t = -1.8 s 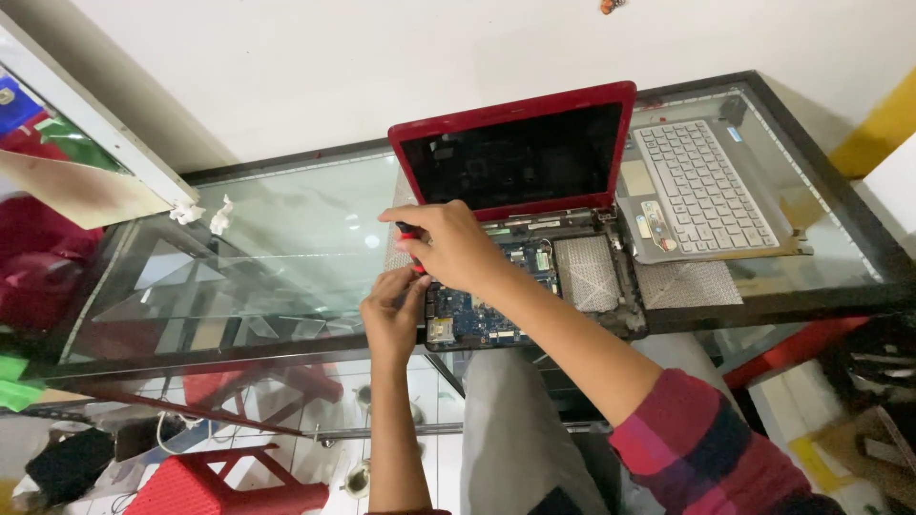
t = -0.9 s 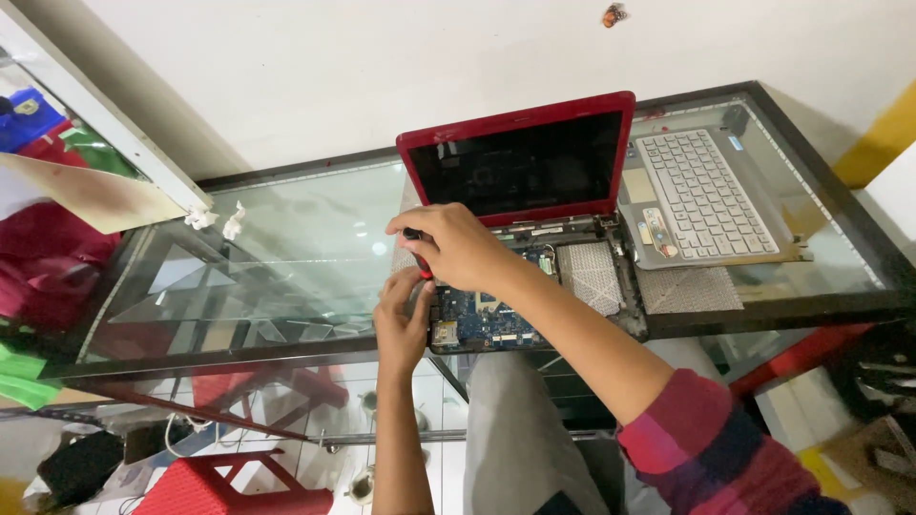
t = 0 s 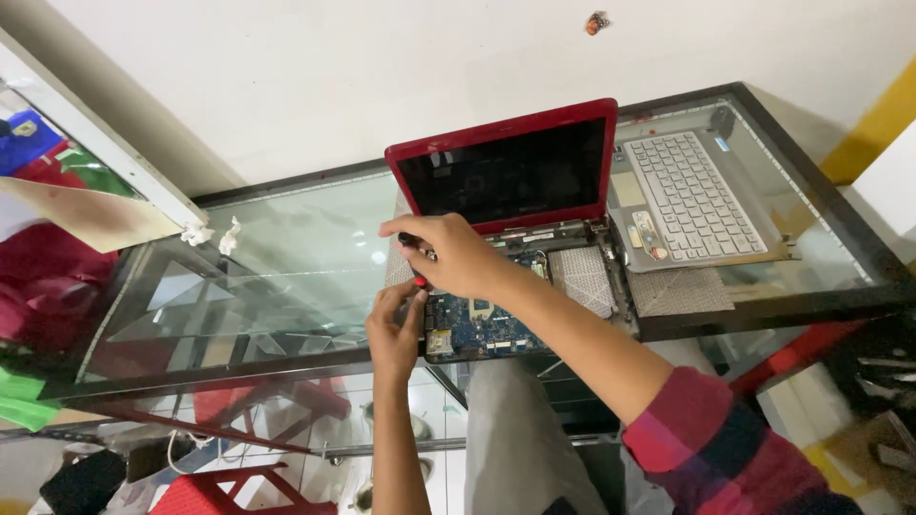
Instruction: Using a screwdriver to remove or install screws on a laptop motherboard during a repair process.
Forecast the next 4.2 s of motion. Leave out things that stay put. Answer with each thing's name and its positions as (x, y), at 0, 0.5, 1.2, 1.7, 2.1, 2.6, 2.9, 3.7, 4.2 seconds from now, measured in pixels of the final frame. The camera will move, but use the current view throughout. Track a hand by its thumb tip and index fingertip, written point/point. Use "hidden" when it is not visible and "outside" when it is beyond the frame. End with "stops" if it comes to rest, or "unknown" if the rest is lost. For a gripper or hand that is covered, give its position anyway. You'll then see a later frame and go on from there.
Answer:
right hand: (409, 256)/(381, 233) (403, 259)/(381, 236) (413, 254)/(393, 217) (410, 283)/(413, 260) (406, 286)/(408, 270) (409, 279)/(408, 263) (411, 282)/(415, 268) (417, 280)/(408, 275) (409, 283)/(414, 267)

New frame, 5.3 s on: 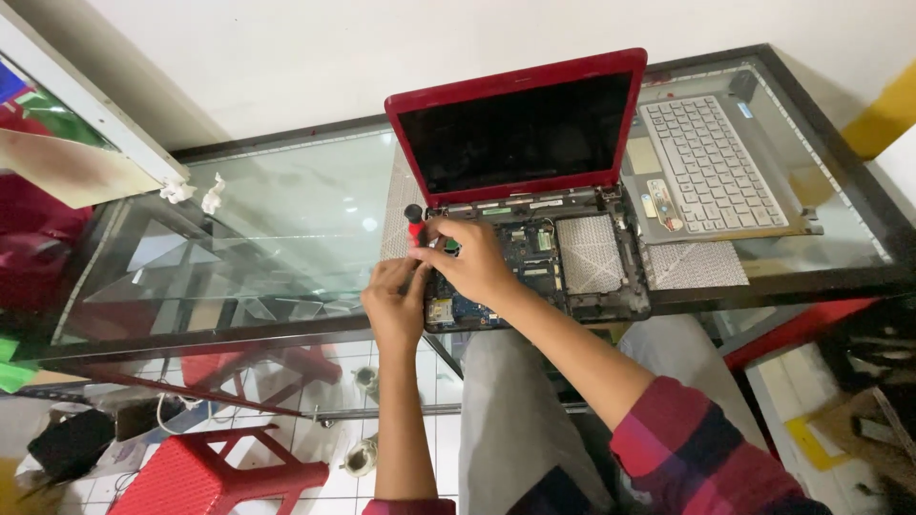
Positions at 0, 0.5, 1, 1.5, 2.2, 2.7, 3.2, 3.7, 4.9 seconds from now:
red and black screwdriver: (418, 239) (413, 231) (412, 232) (412, 240) (461, 200) (461, 203) (437, 221) (431, 227) (471, 199)
left hand: (427, 266)/(420, 254) (424, 261)/(420, 246) (428, 265)/(419, 252) (424, 265)/(415, 255) (421, 274)/(433, 263) (415, 277)/(428, 272) (404, 290)/(427, 276) (414, 292)/(426, 273) (419, 285)/(431, 274)
right hand: (407, 252)/(413, 238) (411, 245)/(398, 223) (415, 246)/(416, 231) (407, 253)/(405, 233) (451, 220)/(450, 206) (452, 220)/(452, 208) (427, 245)/(430, 232) (423, 249)/(428, 240) (459, 211)/(458, 205)

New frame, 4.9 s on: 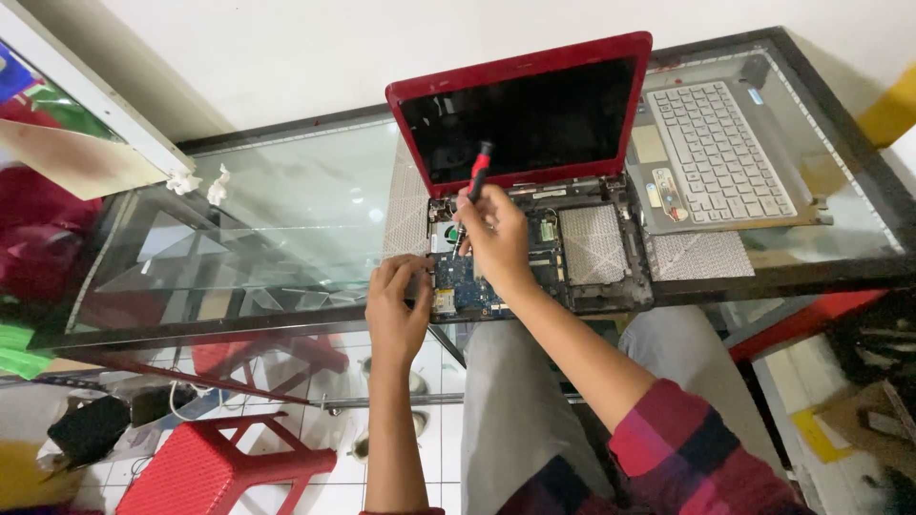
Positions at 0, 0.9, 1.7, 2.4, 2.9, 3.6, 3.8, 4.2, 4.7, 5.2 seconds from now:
red and black screwdriver: (474, 190) (567, 187) (568, 199) (556, 205) (561, 202) (525, 203) (547, 207) (579, 201) (549, 229) (564, 222)
left hand: (423, 277)/(434, 266) (509, 268)/(519, 262) (466, 264)/(480, 255) (465, 264)/(481, 258) (471, 262)/(483, 257) (521, 235)/(524, 202) (531, 239)/(541, 200) (496, 234)/(498, 218) stops
right hand: (462, 203)/(461, 197) (550, 201)/(554, 190) (556, 204)/(573, 189) (537, 213)/(553, 198) (543, 209)/(562, 195) (520, 227)/(531, 197) (529, 214)/(538, 196) (562, 196)/(562, 208) (532, 224)/(529, 235) (555, 207)/(548, 216)

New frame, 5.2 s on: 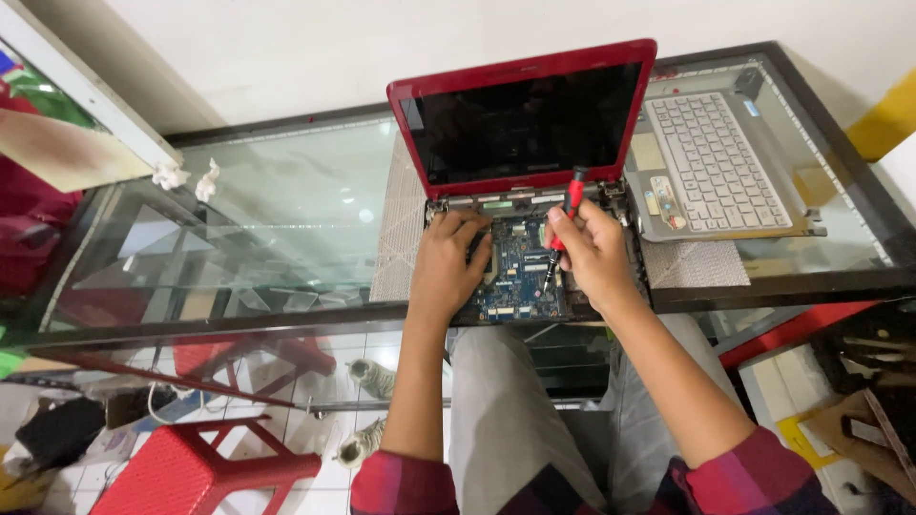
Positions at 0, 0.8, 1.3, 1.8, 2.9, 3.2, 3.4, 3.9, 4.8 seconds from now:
red and black screwdriver: (564, 227) (594, 227) (603, 223) (605, 220) (590, 226) (596, 218) (550, 227) (520, 237) (513, 238)
left hand: (487, 237)/(490, 226) (540, 289)/(535, 274) (541, 289)/(534, 276) (542, 290)/(535, 276) (463, 298)/(479, 285) (458, 296)/(469, 269) (458, 283)/(468, 252) (425, 251)/(426, 234) (441, 294)/(440, 283)
right hand: (555, 212)/(547, 222) (586, 211)/(580, 220) (596, 207)/(589, 213) (597, 207)/(591, 215) (580, 216)/(575, 221) (591, 207)/(585, 211) (546, 220)/(540, 221) (518, 235)/(528, 214) (521, 231)/(517, 223)

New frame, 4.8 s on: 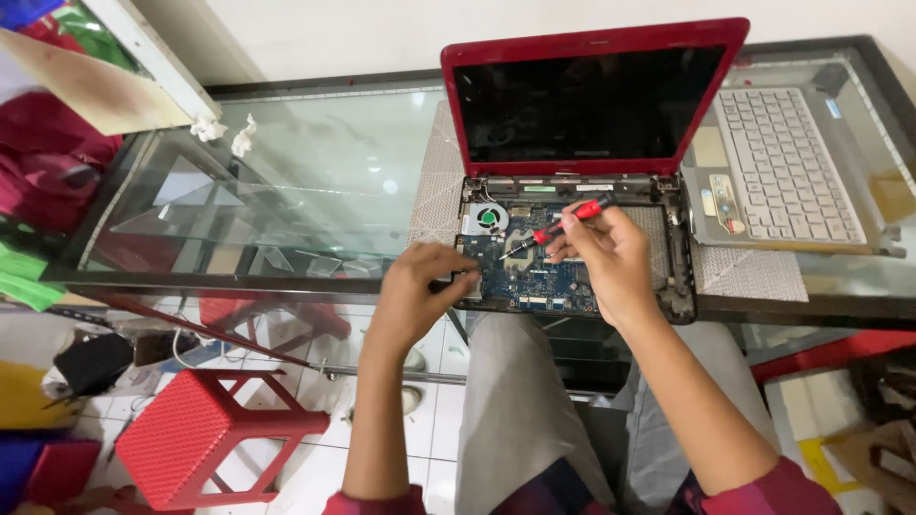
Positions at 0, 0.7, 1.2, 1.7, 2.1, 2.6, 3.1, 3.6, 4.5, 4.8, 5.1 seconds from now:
red and black screwdriver: (558, 227) (557, 228) (597, 217) (630, 208) (645, 180) (646, 192) (676, 186) (665, 188) (641, 185) (638, 164) (640, 169)
left hand: (477, 278)/(477, 267) (496, 300)/(484, 272) (499, 294)/(486, 279) (494, 286)/(483, 280) (501, 243)/(500, 217) (508, 241)/(505, 211) (571, 234)/(561, 219) (549, 195)/(541, 193) stops
right hand: (568, 222)/(564, 212) (566, 223)/(563, 216) (615, 206)/(611, 203) (638, 202)/(643, 196) (653, 172)/(659, 165) (654, 182)/(656, 175) (688, 178)/(692, 172) (674, 179)/(676, 174) (645, 175)/(648, 173) (637, 156)/(643, 155) (639, 160)/(643, 158)

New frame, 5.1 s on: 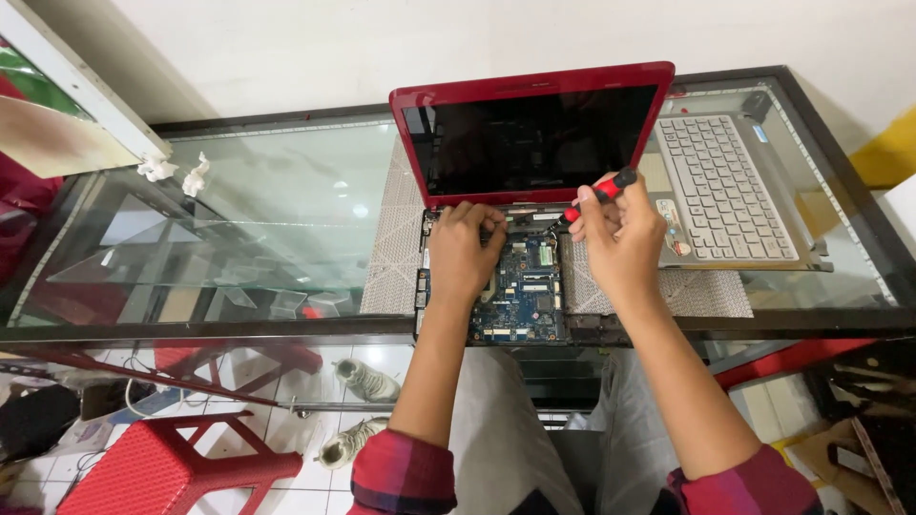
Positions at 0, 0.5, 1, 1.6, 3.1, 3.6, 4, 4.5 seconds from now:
red and black screwdriver: (588, 202) (599, 205) (582, 197) (606, 221) (645, 280) (644, 283) (641, 283) (580, 298)
left hand: (503, 230)/(499, 225) (504, 230)/(500, 225) (508, 249)/(501, 231) (547, 352)/(523, 282) (528, 328)/(522, 308) (528, 327)/(524, 311) (528, 329)/(524, 311) (564, 330)/(563, 303)
right hand: (587, 193)/(591, 192) (599, 194)/(603, 195) (576, 191)/(586, 187) (622, 207)/(623, 207) (656, 257)/(653, 254) (657, 260)/(654, 258) (646, 266)/(642, 261) (575, 306)/(552, 280)

